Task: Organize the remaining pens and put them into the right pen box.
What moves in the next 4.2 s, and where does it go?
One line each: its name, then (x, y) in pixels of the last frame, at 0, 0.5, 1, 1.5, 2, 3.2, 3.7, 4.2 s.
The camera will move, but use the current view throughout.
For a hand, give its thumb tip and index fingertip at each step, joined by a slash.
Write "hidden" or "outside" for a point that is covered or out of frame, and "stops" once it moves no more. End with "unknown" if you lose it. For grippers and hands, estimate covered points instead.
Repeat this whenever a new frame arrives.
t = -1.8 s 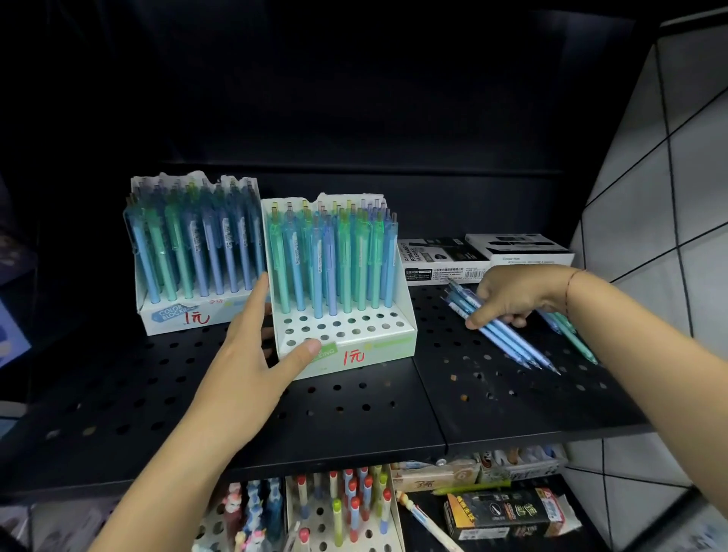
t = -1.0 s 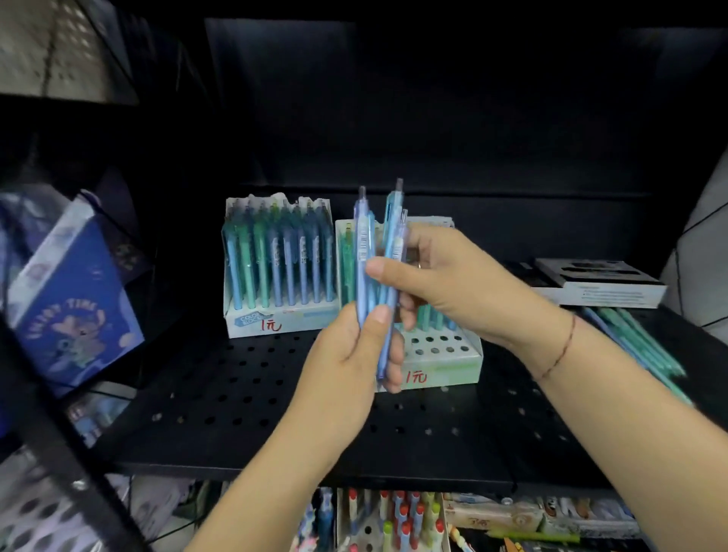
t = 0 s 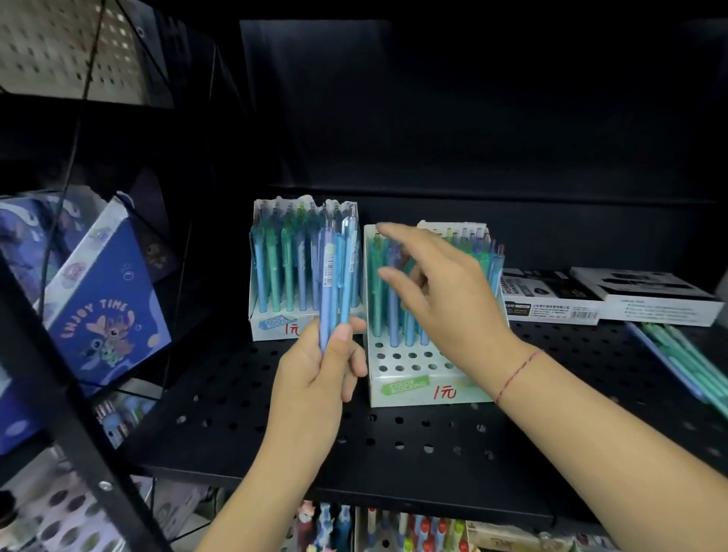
bunch of blue pens: (338, 279) (360, 292) (299, 287) (323, 288) (361, 296) (334, 295) (374, 308) (417, 287)
light blue pen: hidden (377, 283) (403, 272) (379, 298) hidden hidden hidden hidden
left hand: (342, 322)/(369, 323) (359, 329)/(385, 332) (314, 319)/(341, 315) (332, 323)/(359, 319) (363, 333)/(393, 337) (346, 329)/(375, 344) (381, 343)/(393, 343) (407, 365)/(368, 295)
right hand: (382, 264)/(379, 221) (397, 239)/(385, 213) (414, 229)/(416, 197) (381, 262)/(375, 233) (375, 264)/(362, 240) (389, 263)/(375, 241) (370, 286)/(354, 257) (409, 256)/(407, 209)

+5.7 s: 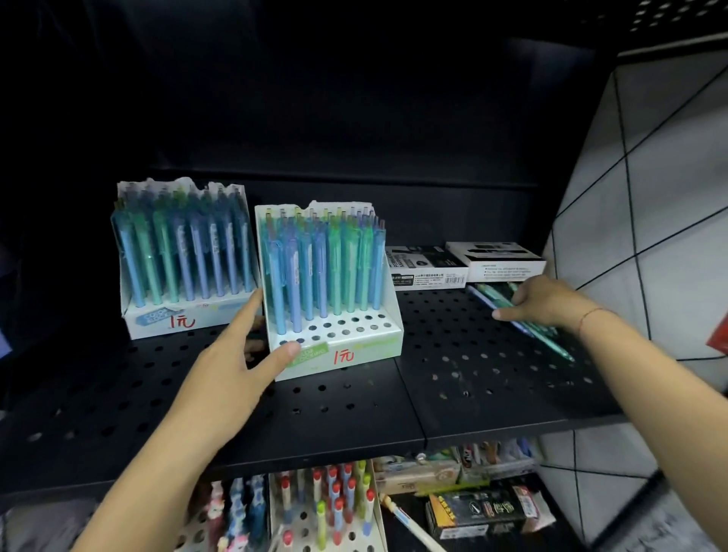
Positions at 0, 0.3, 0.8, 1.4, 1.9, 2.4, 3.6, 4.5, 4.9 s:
bunch of green and purple pens: (518, 318) (508, 323) (507, 324) (475, 255) (476, 260) (347, 251) (252, 250) (283, 259) (284, 269)
purple pen: hidden hidden (482, 314) (460, 233) (465, 230) (331, 215) (247, 240) (293, 249) (344, 230)
left hand: (301, 340)/(260, 277) (299, 342)/(260, 278) (299, 342)/(263, 279) (300, 343)/(264, 278) (292, 329)/(246, 272) (348, 295)/(372, 309) (260, 305)/(286, 317) (279, 309)/(292, 333) (286, 316)/(296, 337)
right hand: (491, 315)/(531, 317) (482, 325)/(522, 322) (486, 330)/(503, 325) (452, 253)/(459, 258) (452, 259)/(457, 273) (319, 267)/(338, 294) (293, 272)/(302, 211) (279, 266)/(282, 259) (370, 183)/(350, 195)

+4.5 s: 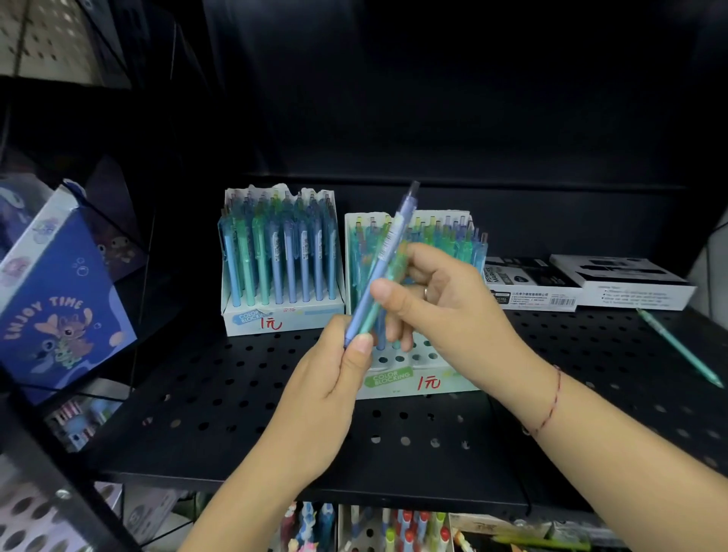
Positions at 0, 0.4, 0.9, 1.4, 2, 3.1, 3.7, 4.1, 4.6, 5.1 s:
bunch of green and purple pens: (378, 279) (378, 291) (351, 282) (351, 278) (376, 285) (359, 281) (423, 286) (461, 291) (452, 297) hidden
purple pen: (382, 262) (443, 245) (431, 275) (421, 290) (414, 295) stops
left hand: (366, 329)/(377, 354) (374, 338)/(381, 359) (352, 324)/(353, 348) (347, 328)/(370, 339) (366, 331)/(392, 344) (354, 329)/(378, 334) (381, 336)/(374, 322) (387, 351)/(348, 288) stops
right hand: (370, 283)/(371, 273) (480, 192)/(455, 207) (434, 237)/(434, 237) (424, 251)/(429, 237) (403, 263)/(400, 258) (421, 259)/(429, 234) (464, 217)/(442, 235) (466, 220)/(450, 236) (441, 245)/(443, 246) (635, 330)/(665, 313)

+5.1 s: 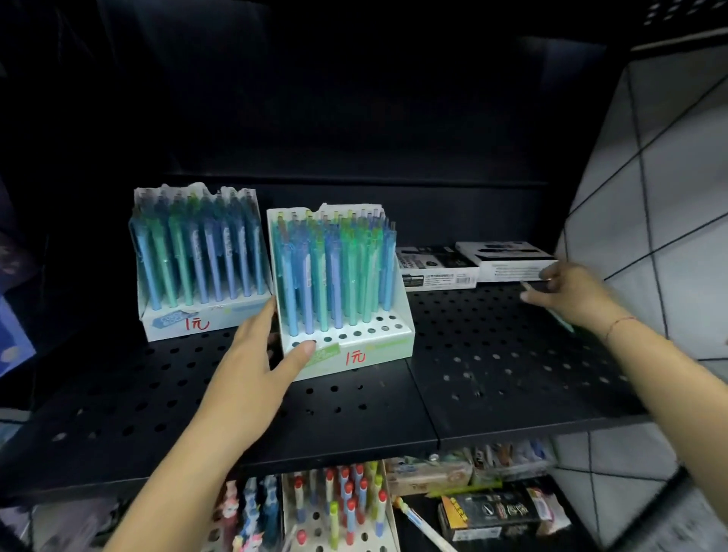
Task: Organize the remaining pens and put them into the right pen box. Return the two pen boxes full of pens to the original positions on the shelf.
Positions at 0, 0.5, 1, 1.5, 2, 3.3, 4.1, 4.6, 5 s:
pen display box with blue label: (202, 264) (202, 264) (202, 264) (202, 264) (202, 264) (225, 289) (272, 365) (272, 357) (271, 419)
pen display box with green label: (339, 291) (339, 291) (339, 291) (339, 291) (339, 291) (367, 296) (453, 347) (448, 342) (475, 372)
green pen: (551, 311) (537, 310) (407, 244) (389, 268) (381, 271) hidden hidden hidden hidden
left hand: (316, 335)/(272, 283) (316, 336)/(274, 283) (315, 336)/(272, 284) (315, 335)/(272, 281) (255, 306)/(243, 277) (247, 341)/(235, 342) (290, 454)/(270, 419) (236, 424)/(190, 376) (243, 482)/(173, 469)
right hand: (518, 297)/(538, 282) (528, 307)/(549, 322) (397, 257)/(402, 222) (386, 270)/(391, 278) (361, 325)/(374, 311) (376, 363)/(400, 360) (483, 426)/(495, 387) (497, 397)/(474, 382) (543, 414)/(526, 426)

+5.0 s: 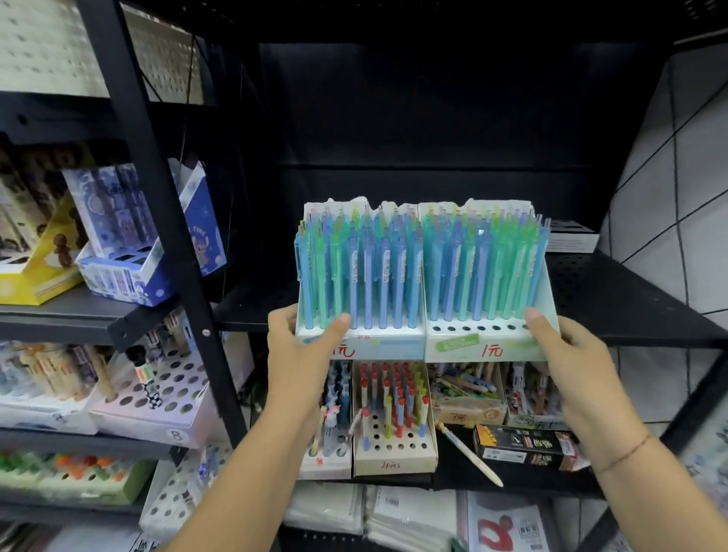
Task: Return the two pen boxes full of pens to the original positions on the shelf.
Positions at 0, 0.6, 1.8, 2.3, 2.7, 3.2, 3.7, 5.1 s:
pen display box with blue label: (361, 282) (360, 285) outside hidden hidden hidden hidden outside
pen display box with green label: (487, 283) (486, 285) outside outside outside outside outside outside
left hand: (345, 312)/(312, 302) (354, 335)/(328, 305) outside unknown
right hand: (529, 307)/(520, 319) (508, 326)/(509, 310) outside outside outside outside outside outside

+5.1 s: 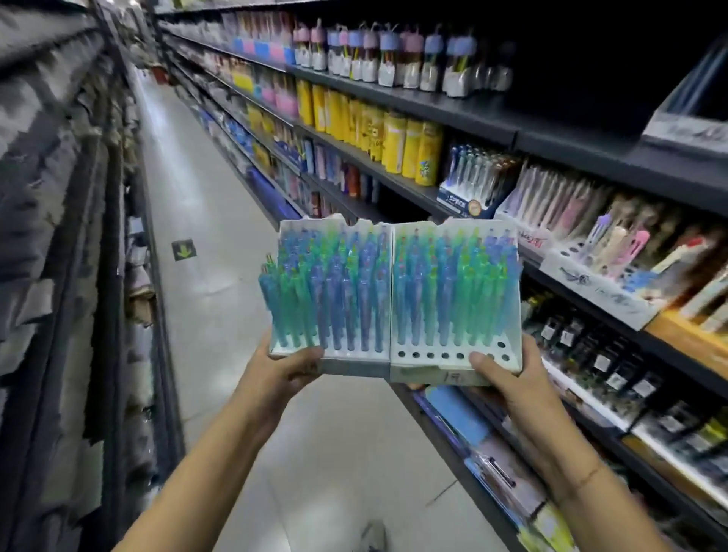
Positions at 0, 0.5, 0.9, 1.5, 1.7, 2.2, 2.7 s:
pen display box with blue label: (331, 298) (398, 133) (434, 67) (463, 73) (465, 72) (511, 73) (525, 75)
pen display box with green label: (456, 302) (492, 140) (523, 75) (525, 84) (522, 78) (570, 79) (593, 84)
left hand: (325, 355)/(307, 332) (387, 167)/(379, 154) (417, 98)/(420, 85) (442, 94)/(451, 88) (444, 97)/(448, 86) (489, 95)/(490, 82) (501, 98)/(502, 80)
right hand: (473, 357)/(490, 328) (488, 166)/(523, 161) (513, 104)/(550, 96) (502, 105)/(535, 106) (491, 113)/(527, 96) (551, 108)/(579, 102) (571, 112)/(605, 111)

